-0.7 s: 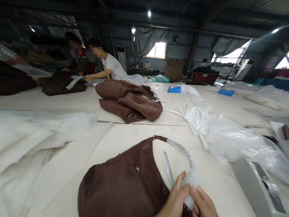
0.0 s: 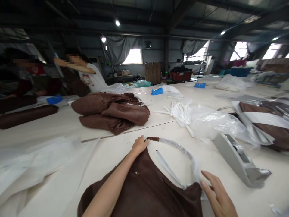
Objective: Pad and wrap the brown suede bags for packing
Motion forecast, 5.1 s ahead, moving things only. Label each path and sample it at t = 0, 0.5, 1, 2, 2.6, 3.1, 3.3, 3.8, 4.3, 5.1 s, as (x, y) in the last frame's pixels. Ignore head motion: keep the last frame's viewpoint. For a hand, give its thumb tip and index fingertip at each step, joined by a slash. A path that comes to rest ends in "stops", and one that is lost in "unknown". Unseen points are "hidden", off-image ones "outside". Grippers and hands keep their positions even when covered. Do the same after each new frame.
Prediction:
brown suede bag: (144, 193) (156, 179) (166, 190) (159, 197) (146, 214) (149, 211) (149, 209) (148, 210) (150, 210) (153, 210)
small white foam wrap: (199, 183) (193, 168) (207, 185) stops
small white foam wrap: hidden hidden hidden (217, 122) (170, 159) (159, 157) (154, 155) (146, 151) (152, 153) (152, 151)
left hand: (147, 137)/(146, 135) (156, 143)/(152, 146) (155, 150)/(151, 153) (152, 150)/(151, 155) (148, 151)/(150, 155) (145, 150)/(147, 152) (146, 152)/(147, 154) (147, 151)/(146, 149) (151, 152)/(151, 151) (154, 153)/(155, 155)
right hand: (200, 183)/(198, 172) (187, 181)/(186, 162) (207, 139)/(208, 132) (209, 127)/(209, 127) (176, 158)/(178, 151) (159, 156)/(158, 154) (153, 149)/(150, 147) (151, 153)/(150, 149) (157, 160)/(158, 160) (156, 154)/(159, 156)

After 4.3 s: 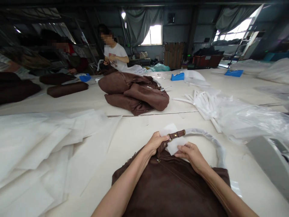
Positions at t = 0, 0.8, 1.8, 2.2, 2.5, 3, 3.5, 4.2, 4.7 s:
brown suede bag: (169, 190) (171, 190) (172, 183) (173, 187) (174, 185) (172, 177) (171, 185) (190, 181) (190, 181)
small white foam wrap: (173, 139) (173, 137) (175, 139) (176, 140) (175, 142) (174, 141) (174, 141) (183, 138) (182, 139)
left hand: (173, 138)/(171, 137) (177, 139)/(176, 141) (178, 144)/(179, 145) (179, 143)/(178, 145) (177, 142)/(175, 140) (167, 133)/(174, 138) (178, 143)/(176, 146) (186, 140)/(182, 145) (186, 141)/(180, 145)
right hand: (178, 146)/(178, 147) (176, 140)/(179, 143) (181, 142)/(178, 140) (181, 143)/(178, 140) (181, 140)/(175, 139) (181, 138)/(176, 144) (181, 137)/(179, 142) outside outside

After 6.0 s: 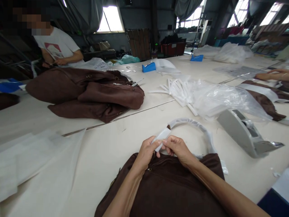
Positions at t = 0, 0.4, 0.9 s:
brown suede bag: (169, 190) (169, 188) (171, 181)
left hand: (163, 140)/(163, 146) (160, 137)/(161, 146) (160, 137)/(163, 139)
right hand: (163, 140)/(167, 148) (164, 142)/(165, 148) (161, 140)/(160, 145)

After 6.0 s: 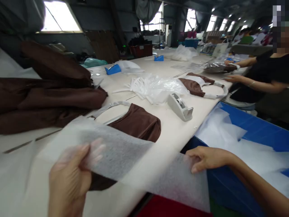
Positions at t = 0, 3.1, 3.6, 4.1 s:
brown suede bag: (129, 134) (129, 134) (122, 142) (116, 134)
long translucent white sheet: hidden (98, 112) (116, 162) (116, 162)

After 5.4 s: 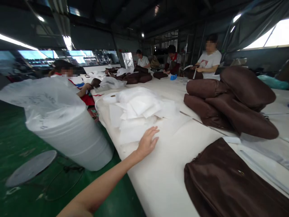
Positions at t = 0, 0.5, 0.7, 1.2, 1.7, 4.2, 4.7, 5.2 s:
brown suede bag: (235, 187) (235, 187) (248, 198) outside (271, 213) (248, 188) stops
long translucent white sheet: (165, 130) (167, 124) (173, 114) outside outside hidden outside outside
left hand: (156, 137)/(159, 131) (176, 130)/(175, 123) (181, 129)/(179, 122) outside outside unknown

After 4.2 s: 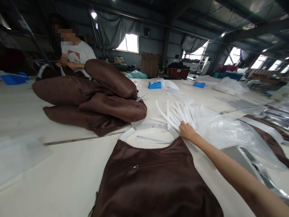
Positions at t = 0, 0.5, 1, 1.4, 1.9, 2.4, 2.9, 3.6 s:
bunch of white foam sticks: (180, 116) (188, 129) stops
white foam stick: hidden (219, 170) (214, 164) outside outside outside outside outside
right hand: (183, 131)/(180, 130) (198, 139)/(194, 132) (212, 163)/(213, 163) (275, 216)/outside outside outside outside outside

